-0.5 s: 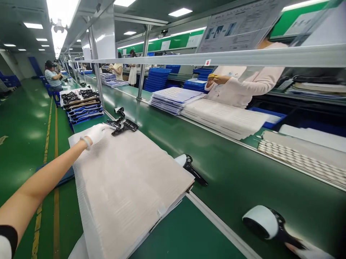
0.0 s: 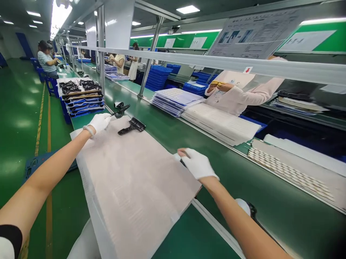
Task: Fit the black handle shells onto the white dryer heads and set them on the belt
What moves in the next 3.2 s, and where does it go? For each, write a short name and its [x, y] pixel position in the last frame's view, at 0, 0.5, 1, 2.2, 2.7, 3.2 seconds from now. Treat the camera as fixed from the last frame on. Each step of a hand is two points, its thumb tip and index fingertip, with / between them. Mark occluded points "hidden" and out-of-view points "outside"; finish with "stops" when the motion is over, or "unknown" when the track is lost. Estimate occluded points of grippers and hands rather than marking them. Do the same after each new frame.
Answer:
black and white dryer half shell: [118, 112] [81, 133] [100, 165] hidden hidden hidden
black and white dryer half shell: [134, 127] [144, 134] [165, 150] outside outside outside
left hand: [113, 117]/[112, 121] [75, 133]/[75, 124] [94, 150]/[97, 153] [154, 255]/[168, 225] outside/[170, 246] outside/[158, 209]

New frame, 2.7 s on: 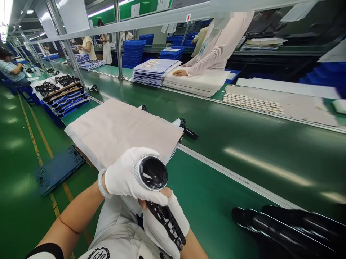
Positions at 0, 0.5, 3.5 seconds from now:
black and white dryer half shell: [149, 183] [157, 180] [184, 215]
black and white dryer half shell: [161, 191] [167, 180] [198, 206]
left hand: [167, 211]/[158, 163] [153, 190]/[146, 146] [187, 243]/[182, 165]

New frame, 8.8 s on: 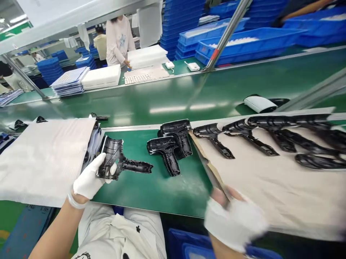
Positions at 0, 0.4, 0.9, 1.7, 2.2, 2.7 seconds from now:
black and white dryer half shell: [118, 161] [96, 162] [75, 155] [61, 161] [69, 159] [70, 172]
black and white dryer half shell: [165, 150] [160, 146] [94, 152] [56, 164] [41, 155] [49, 165]
left hand: [109, 154]/[111, 160] [89, 166]/[94, 174] [61, 156]/[80, 160] [58, 163]/[77, 150] [58, 167]/[68, 141] [68, 176]/[63, 144]
right hand: [198, 179]/[203, 173] [165, 157]/[169, 156] [111, 164]/[104, 155] [90, 161]/[69, 150] [79, 158]/[70, 184] [89, 162]/[81, 189]

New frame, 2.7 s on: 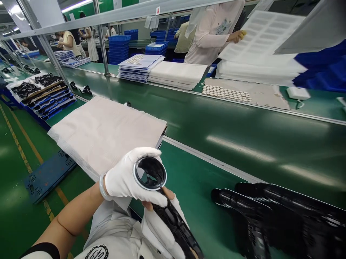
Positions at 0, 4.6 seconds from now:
black and white dryer half shell: [149, 187] [244, 145]
black and white dryer half shell: [159, 189] [247, 145]
left hand: [167, 210]/[159, 154] [189, 204]/[187, 192]
right hand: [164, 182]/[148, 210] [259, 229]/[276, 231]

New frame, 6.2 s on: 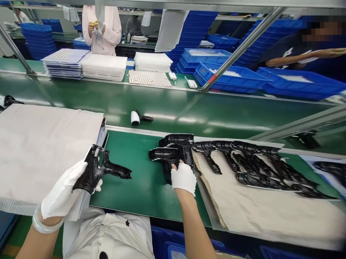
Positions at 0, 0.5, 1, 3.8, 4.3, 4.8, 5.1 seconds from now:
black and white dryer half shell: [98, 169] [140, 158] [163, 155] hidden hidden hidden hidden
foam-covered cardboard sheet: [46, 155] [46, 155] [41, 156] outside outside outside outside
black and white dryer half shell: hidden hidden hidden [73, 134] [73, 134] [75, 132] [50, 128]
black and white dryer half shell: hidden hidden hidden [94, 124] [94, 124] [95, 125] [104, 123]
left hand: [89, 164]/[96, 173] [93, 174]/[96, 162] [49, 164]/[40, 153] outside outside [79, 138]/[75, 139] [32, 126]/[41, 138]
right hand: [175, 164]/[178, 162] [145, 171]/[148, 161] [157, 161]/[163, 156] unknown

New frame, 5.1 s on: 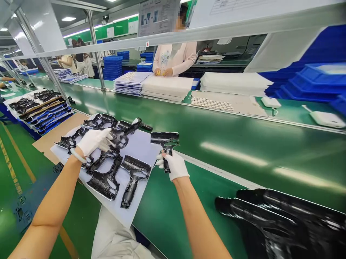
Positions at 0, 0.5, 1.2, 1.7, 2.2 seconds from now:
black and white dryer half shell: [120, 135] [117, 148] [138, 176] [141, 176] [142, 195]
black and white dryer half shell: [165, 143] [190, 162] [144, 192] [153, 177] [153, 197]
left hand: [113, 130]/[112, 141] [115, 141]/[120, 148] [133, 168]/[150, 164] [138, 166]/[153, 170] [160, 219]/[153, 169]
right hand: [160, 153]/[161, 153] [188, 174]/[176, 175] [156, 191]/[150, 173] unknown

